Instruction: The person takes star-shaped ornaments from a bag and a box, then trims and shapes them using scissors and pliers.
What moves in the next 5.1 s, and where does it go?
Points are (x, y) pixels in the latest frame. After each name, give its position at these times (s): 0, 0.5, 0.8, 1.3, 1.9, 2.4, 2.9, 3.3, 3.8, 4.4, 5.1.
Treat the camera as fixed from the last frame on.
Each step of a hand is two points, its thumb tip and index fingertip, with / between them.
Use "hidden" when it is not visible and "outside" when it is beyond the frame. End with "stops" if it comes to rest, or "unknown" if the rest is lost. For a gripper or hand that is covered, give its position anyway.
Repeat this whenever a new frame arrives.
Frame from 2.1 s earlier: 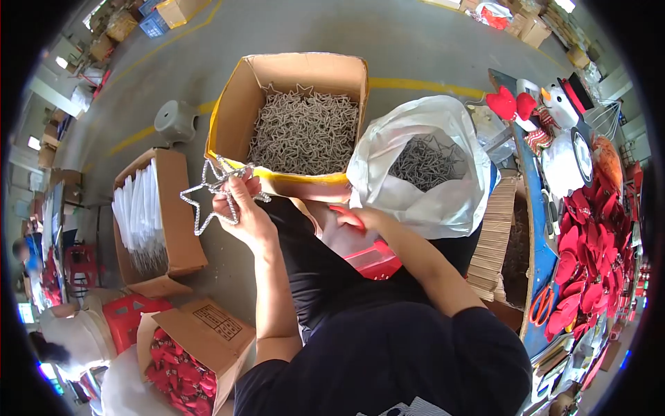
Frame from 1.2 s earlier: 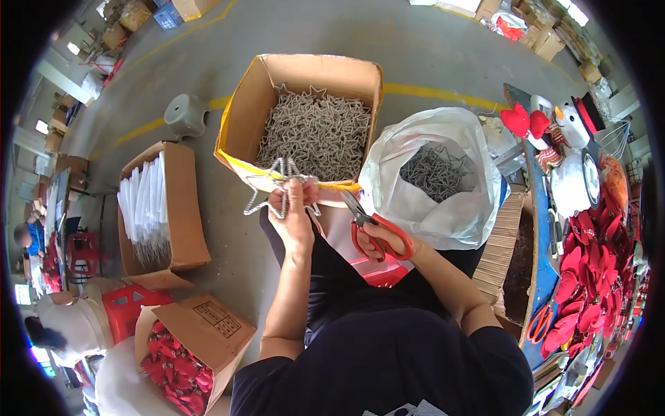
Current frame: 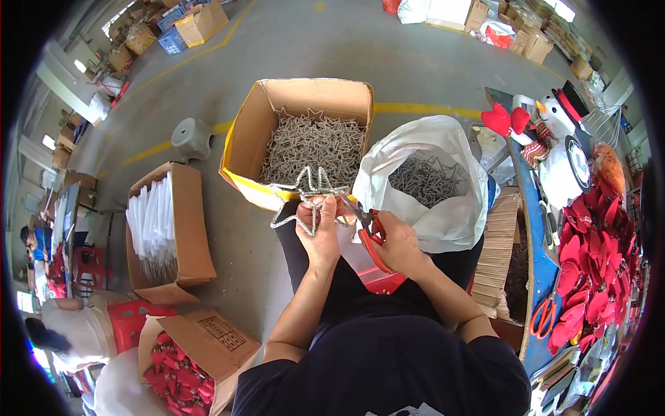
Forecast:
red-handled scissors: (369, 227) (371, 225) (369, 230) (378, 242) (373, 249) (365, 249) (364, 253) (366, 255) (374, 234) (382, 229) (387, 216)
silver beaded star ornaments: (306, 198) (308, 199) (308, 202) (323, 195) (336, 198) (311, 207) (309, 214) (308, 216) (307, 213) (303, 153) (334, 205)
left hand: (328, 200)/(327, 201) (337, 201)/(327, 205) (341, 202)/(329, 207) (340, 204)/(340, 209) (338, 206)/(342, 207) (338, 212)/(336, 213) (337, 220)/(335, 222) (337, 221)/(332, 223) (334, 224)/(330, 221) (315, 178)/(305, 175) (333, 190)/(333, 195)
right hand: (364, 236)/(378, 226) (366, 234)/(379, 223) (362, 236)/(376, 236) (369, 250)/(388, 268) (378, 247)/(381, 274) (350, 255)/(353, 262) (351, 253)/(356, 275) (352, 257)/(357, 274) (374, 246)/(381, 223) (372, 239)/(383, 231) (385, 228)/(391, 206)

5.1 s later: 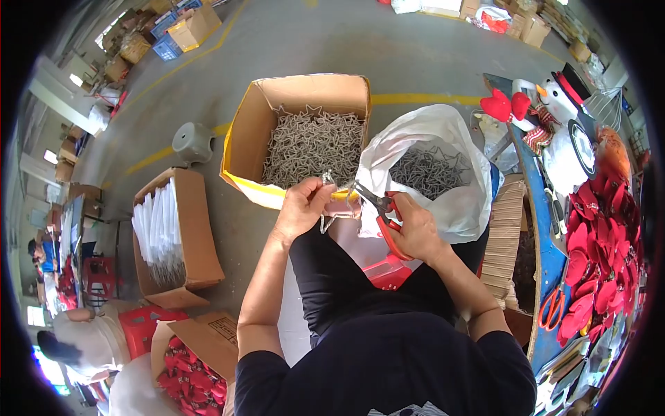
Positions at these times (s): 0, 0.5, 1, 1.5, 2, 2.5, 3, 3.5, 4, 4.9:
red-handled scissors: (387, 211) (389, 214) (388, 226) (387, 227) (377, 226) (376, 222) (378, 220) (378, 222) (383, 225) (388, 238)
silver beaded star ornaments: (332, 203) (345, 230) (348, 233) (345, 240) (300, 239) (302, 235) (308, 238) (318, 242) (335, 248) (354, 255)
left hand: (330, 188)/(331, 193) (339, 210)/(341, 195) (346, 216)/(347, 208) (347, 218)/(346, 212) (318, 205)/(328, 223) (321, 206)/(324, 219) (329, 208)/(333, 222) (326, 207)/(337, 220) (328, 205)/(342, 220) (338, 210)/(349, 226)
right hand: (385, 224)/(390, 201) (387, 226)/(393, 207) (382, 234)/(395, 230) (382, 236)/(391, 228) (374, 237)/(382, 225) (377, 236)/(383, 212) (384, 229)/(383, 208) (384, 232)/(385, 210) (386, 232)/(390, 213) (383, 248)/(393, 235)

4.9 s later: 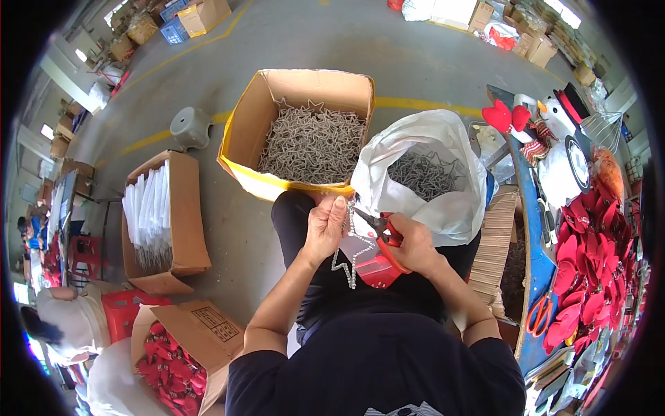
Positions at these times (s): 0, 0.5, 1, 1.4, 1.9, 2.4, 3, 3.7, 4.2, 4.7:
red-handled scissors: (386, 231) (390, 232) (406, 249) (415, 294) (410, 306) (405, 309) (433, 246) (418, 215) (417, 217) (416, 229)
silver beaded star ornaments: (352, 243) (361, 246) (363, 265) (376, 300) (386, 295) (380, 290) (392, 244) (345, 265) (338, 272) (367, 211)
left hand: (341, 198)/(349, 215) (346, 205)/(352, 217) (369, 240)/(372, 232) (377, 291)/(377, 279) (384, 293)/(384, 282) (378, 292)/(377, 284) (392, 229)/(396, 219) (362, 225)/(374, 226) (367, 235)/(384, 248) (365, 216)/(368, 208)
right hand: (380, 240)/(390, 229) (385, 242)/(395, 226) (405, 255)/(415, 244) (414, 303)/(428, 296) (397, 316)/(414, 310) (395, 322)/(406, 315) (425, 260)/(432, 233) (424, 213)/(425, 198) (425, 213)/(422, 199) (413, 238)/(425, 232)

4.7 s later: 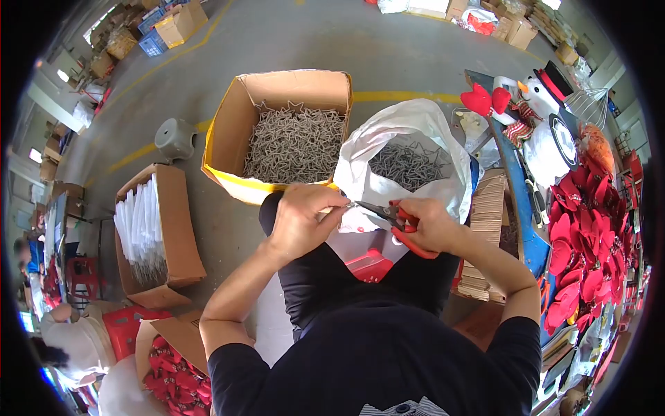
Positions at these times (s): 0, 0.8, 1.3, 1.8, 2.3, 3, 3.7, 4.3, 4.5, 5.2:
red-handled scissors: (399, 220) (399, 216) (391, 180) (382, 217) (367, 238) (369, 241) (372, 240) (378, 235) (372, 227) (378, 231)
silver beaded star ornaments: (345, 207) (336, 230) (337, 225) (339, 219) (328, 245) (333, 248) (336, 249) (309, 250) (312, 250) (327, 223)
left hand: (344, 212)/(346, 205) (349, 183)/(388, 221) (369, 257)/(373, 243) (342, 205)/(337, 181) (328, 221)/(324, 206) (336, 224)/(333, 209) (337, 229)/(338, 212) (324, 232)/(329, 215) (328, 226)/(329, 213) (340, 216)/(347, 204)
right hand: (396, 230)/(408, 224) (406, 216)/(410, 208) (392, 186)/(400, 176) (375, 225)/(388, 223) (359, 246)/(366, 245) (360, 250)/(370, 242) (367, 250)/(377, 244) (375, 247)/(377, 236) (367, 238)/(374, 219) (384, 239)/(388, 221)

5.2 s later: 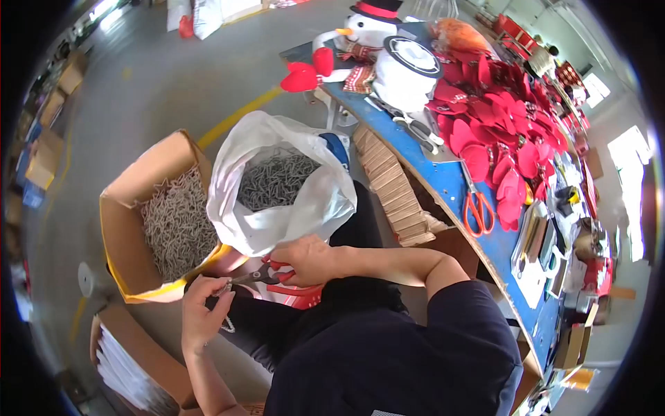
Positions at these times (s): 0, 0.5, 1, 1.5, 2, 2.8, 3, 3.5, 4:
red-handled scissors: (274, 275) (293, 247) (296, 274) (448, 176) (445, 167) stops
silver beaded star ornaments: (223, 307) (239, 273) (223, 307) (151, 230) hidden hidden hidden hidden hidden
bunch of silver beaded stars: hidden hidden hidden hidden hidden (272, 173) (265, 172) (260, 166) (258, 177)
left hand: (229, 293)/(227, 278) (250, 257)/(247, 245) (236, 297)/(237, 286) (200, 217)/(166, 201) (214, 193)/(208, 177) (216, 200)/(207, 188) (220, 203)/(206, 193) (233, 171)/(247, 168) (221, 190)/(229, 184)
right hand: (282, 281)/(275, 262) (293, 261)/(294, 241) (298, 275)/(298, 260) (443, 168)/(447, 149) (271, 170)/(264, 161) (281, 168)/(283, 162) (275, 174)/(276, 168) (274, 148)/(266, 162) (276, 149)/(268, 164)

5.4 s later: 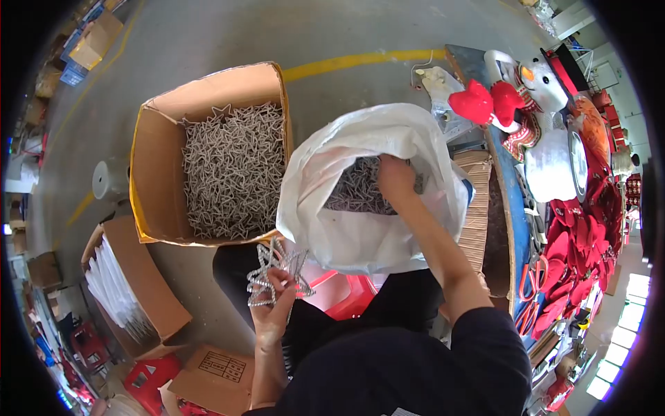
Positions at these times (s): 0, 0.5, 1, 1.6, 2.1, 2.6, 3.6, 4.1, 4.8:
bunch of silver beaded stars: (277, 275) (293, 291) (300, 307) (292, 314) (193, 177) (228, 170) hidden hidden hidden
single silver beaded star: hidden (396, 217) (351, 285) (306, 302) hidden hidden hidden hidden hidden
bunch of silver beaded stars: hidden hidden hidden hidden hidden hidden (385, 186) (403, 227) (369, 233)
left hand: (292, 288)/(281, 292) (300, 295)/(300, 290) (320, 317)/(310, 306) (300, 319)/(301, 305) (193, 185)/(197, 177) (228, 168)/(234, 170) (298, 208)/(299, 198) (375, 236)/(390, 216) (354, 250)/(359, 224)
right hand: (383, 165)/(384, 153) (423, 220)/(414, 213) (374, 280)/(363, 269) (329, 295)/(325, 276) (384, 240)/(381, 227) (341, 156)/(340, 147) (400, 193)/(398, 185) (425, 217)/(413, 213) (399, 228)/(390, 208)

